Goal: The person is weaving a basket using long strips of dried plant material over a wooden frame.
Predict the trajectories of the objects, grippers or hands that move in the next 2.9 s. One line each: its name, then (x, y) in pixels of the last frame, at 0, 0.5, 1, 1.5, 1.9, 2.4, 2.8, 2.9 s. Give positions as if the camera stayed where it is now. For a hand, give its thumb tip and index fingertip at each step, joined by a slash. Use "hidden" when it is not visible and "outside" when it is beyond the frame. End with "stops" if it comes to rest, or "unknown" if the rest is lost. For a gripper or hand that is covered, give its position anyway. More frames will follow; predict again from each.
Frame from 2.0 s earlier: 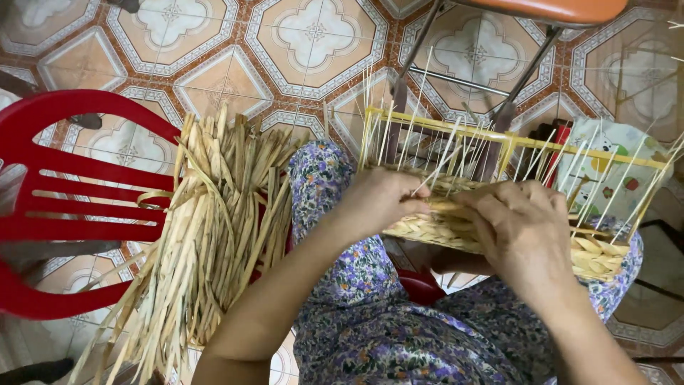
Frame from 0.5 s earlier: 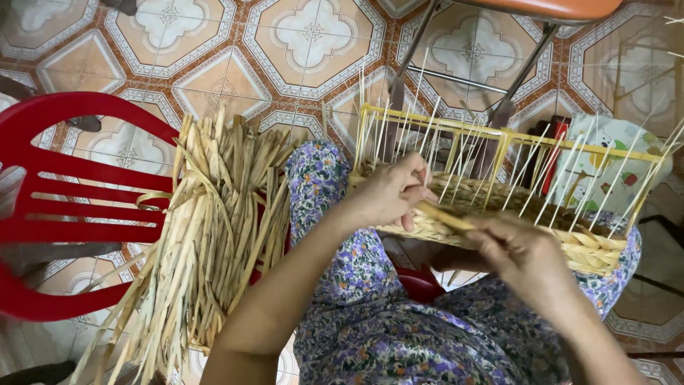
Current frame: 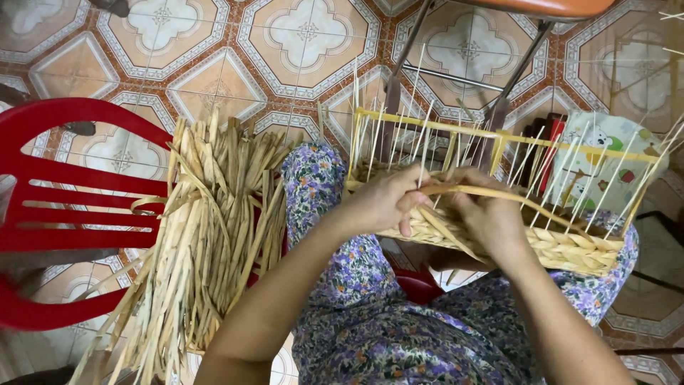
woven basket on yellow frame: (500, 198) (495, 196) (488, 193) (477, 196) (475, 199) (480, 203) (484, 196) (484, 196)
pale long dried plant strip: hidden hidden hidden hidden hidden (222, 223) (432, 225) (445, 228)
short golden dried plant strip: (502, 196) (450, 199) (512, 254) (474, 225) (473, 226) (477, 227) hidden hidden
left hand: (426, 193)/(422, 192) (435, 200)/(436, 198) (433, 183)/(432, 189) (319, 173)/(320, 164) (241, 216)/(237, 213) (235, 203)/(235, 203) (391, 239)/(395, 240) (415, 249)/(418, 239)
right hand: (454, 193)/(452, 179) (466, 213)/(466, 188) (500, 233)/(506, 226) (487, 240)/(492, 231) (488, 243)/(493, 233) (492, 239)/(494, 226) (469, 211)/(461, 195) (490, 208)/(479, 199)

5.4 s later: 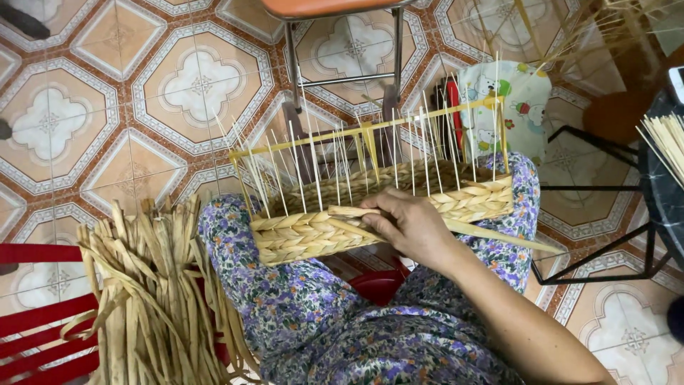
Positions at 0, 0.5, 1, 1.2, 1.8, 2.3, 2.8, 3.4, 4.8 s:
pale long dried plant strip: (454, 226) (444, 248) (444, 240) (435, 236) (449, 245) (469, 244) (399, 266) (369, 233) (364, 124)
short golden dried plant strip: (355, 228) (355, 233) (362, 241) (367, 253) (349, 232) (370, 199) (370, 210) hidden (381, 259)
right hand: (365, 222)/(365, 208) (380, 208)/(374, 191) (368, 214)/(366, 199) (350, 223)/(349, 207) (365, 240)/(367, 230) (375, 204)/(379, 201) (379, 217)/(381, 194) (364, 245)/(363, 207) (368, 208)/(367, 206)

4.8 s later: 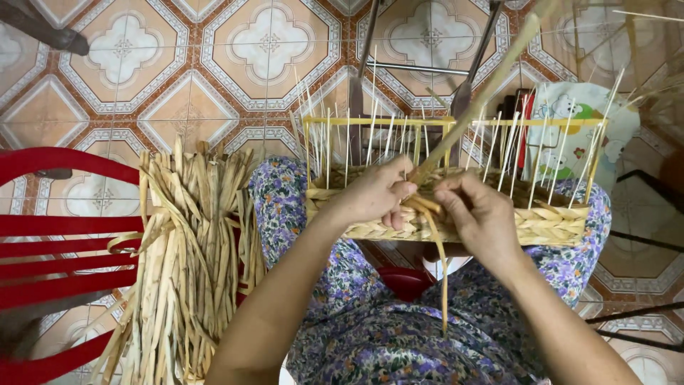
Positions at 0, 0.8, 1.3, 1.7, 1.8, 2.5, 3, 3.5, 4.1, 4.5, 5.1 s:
pale long dried plant strip: (476, 107) (562, 242) (521, 263) stops
tan long dried plant strip: hidden hidden hidden hidden hidden hidden hidden hidden (172, 184) (297, 219) (547, 203)
short golden dried plant strip: (440, 251) (432, 285) (460, 196) (437, 149) (430, 148) (472, 209) hidden hidden hidden hidden hidden
left hand: (414, 186)/(414, 186) (432, 180)/(429, 168) (439, 200)/(431, 202) (436, 195)/(429, 189) (430, 182)/(425, 180) (443, 198)/(438, 205) (243, 182)/(246, 172) (252, 239)/(240, 241) (199, 225)/(199, 224) (273, 246)/(276, 235) (382, 214)/(385, 206)
right hand: (440, 197)/(438, 195) (421, 242)/(449, 213) (467, 206)/(479, 185) (441, 184)/(443, 176) (454, 185)/(449, 175) (475, 206)/(466, 197) (586, 213)/(581, 206) (553, 210)/(545, 204) (427, 221)/(423, 211) (312, 208)/(304, 205) (566, 207)/(559, 194)

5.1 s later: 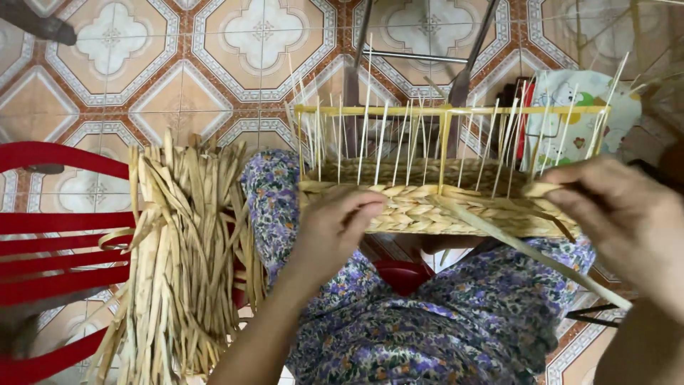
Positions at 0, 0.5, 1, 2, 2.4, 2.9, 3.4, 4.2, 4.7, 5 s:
pale long dried plant strip: (534, 253) (534, 253) (534, 253) (588, 125) (513, 92) (531, 197) (604, 200) (618, 284) (523, 230) (681, 286)
tan long dried plant strip: (540, 190) (563, 210) (568, 213) (629, 234) (477, 243) (522, 263) (636, 228) (611, 210) (549, 202) (666, 225)
left hand: (373, 206)/(376, 198) (417, 183)/(419, 196) (425, 172)/(418, 188) (437, 190)/(448, 176) (443, 182)/(445, 184) (457, 178)/(463, 175) (465, 204)/(463, 201) (454, 196)/(465, 185) (455, 178)/(454, 174) (478, 207)/(482, 167)
right hand: (559, 194)/(552, 180) (453, 189)/(458, 185) (447, 178)/(445, 175) (480, 208)/(478, 195) (461, 191)/(460, 188) (523, 208)/(537, 193) (483, 194)/(483, 187) (483, 207)/(485, 202) (529, 210)/(539, 199) (534, 235)/(531, 210)

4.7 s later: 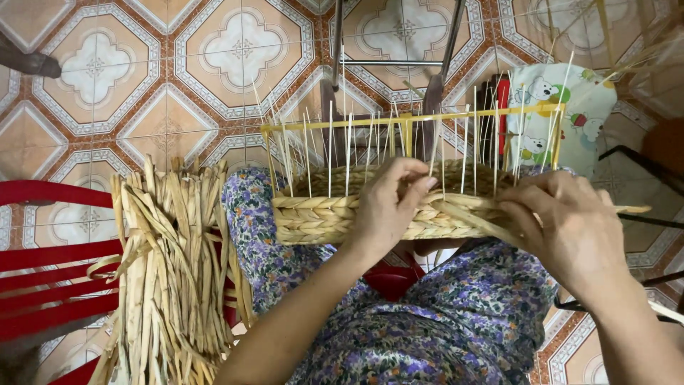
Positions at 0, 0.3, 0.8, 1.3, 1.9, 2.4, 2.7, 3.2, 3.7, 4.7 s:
pale long dried plant strip: (502, 233) (654, 282) (497, 140) (525, 202) (575, 206) (632, 231) (611, 275) (504, 228) (496, 222) (496, 218)
tan long dried plant strip: (524, 204) (633, 221) (587, 249) (519, 256) (490, 225) (569, 151) (531, 179) (628, 222) (624, 253) (543, 154)
left hand: (433, 185)/(433, 181) (456, 213)/(459, 173) (448, 199)/(448, 176) (463, 196)/(470, 198) (461, 185)/(465, 165) (459, 199)/(461, 181) (467, 193)/(469, 184) (482, 199)/(489, 197) (484, 197)/(481, 202) (479, 197)/(472, 191)
right hand: (506, 213)/(515, 202) (511, 238)/(505, 214) (470, 198)/(470, 193) (523, 208)/(532, 189) (496, 241)/(495, 225) (504, 222)/(494, 204) (498, 191)/(489, 186) (505, 218)/(514, 199) (505, 214)/(512, 203) (504, 196)/(503, 189)

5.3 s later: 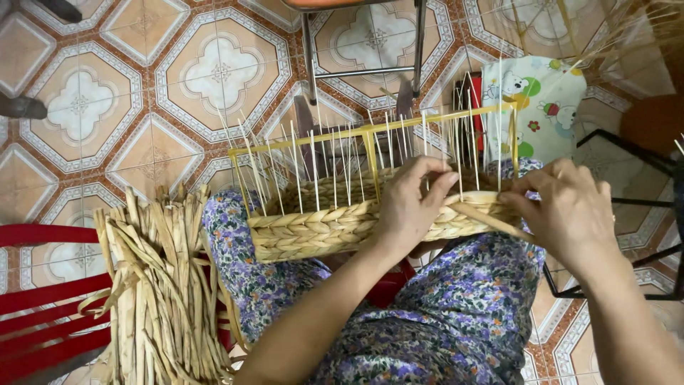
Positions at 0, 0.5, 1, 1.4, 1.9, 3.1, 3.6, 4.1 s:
woven basket on yellow frame: (376, 190) (377, 190) (375, 191) (370, 193) (368, 193) (368, 197) (371, 196) (362, 196)
pale long dried plant strip: (492, 198) (600, 201) (586, 230) (501, 215) (496, 211) (508, 196) (532, 178) (511, 148)
tan long dried plant strip: (497, 224) (537, 206) (502, 172) (512, 190) (518, 192) (516, 209) (524, 205) (498, 180)
left hand: (455, 185)/(450, 184) (474, 205)/(478, 193) (466, 197)/(465, 188) (471, 196)/(471, 197) (467, 198)/(467, 155) (492, 185)/(492, 189) (484, 188)/(477, 158) (494, 179)/(479, 188)
right hand: (510, 203)/(523, 191) (487, 213)/(492, 200) (487, 191)/(484, 180) (512, 206)/(522, 185) (519, 228)/(527, 210) (533, 200)/(532, 197) (554, 213)/(551, 202) (505, 160)/(513, 143)

